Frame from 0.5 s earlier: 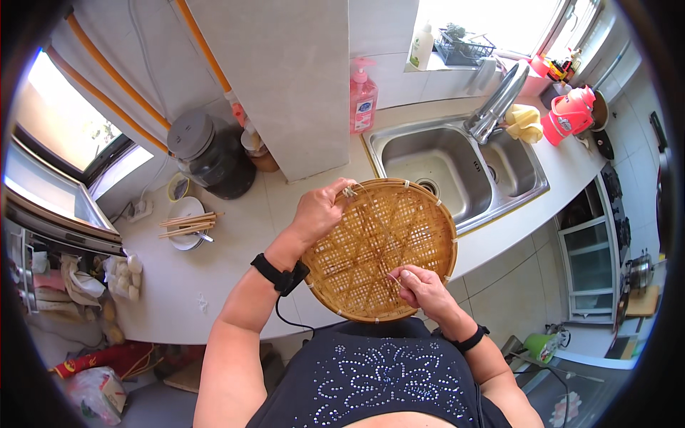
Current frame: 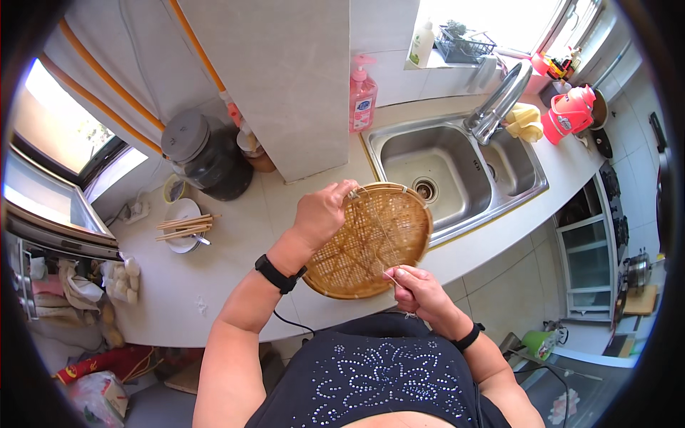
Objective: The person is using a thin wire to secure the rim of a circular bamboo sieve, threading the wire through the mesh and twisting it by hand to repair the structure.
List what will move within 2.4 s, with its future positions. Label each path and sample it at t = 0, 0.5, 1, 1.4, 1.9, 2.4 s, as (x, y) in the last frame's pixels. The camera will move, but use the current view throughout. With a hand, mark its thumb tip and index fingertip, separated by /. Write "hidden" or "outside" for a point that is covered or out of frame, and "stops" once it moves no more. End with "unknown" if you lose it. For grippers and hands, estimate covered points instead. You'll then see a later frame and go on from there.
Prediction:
round bamboo sieve: (366, 241) (388, 240) (387, 241) (393, 237) stops
thin wire: (374, 251) (380, 209) (376, 215) (375, 213) (377, 211) (381, 209)
right hand: (398, 269)/(384, 276) (405, 253)/(394, 256) (402, 255)/(390, 259) (400, 254)/(391, 255) stops

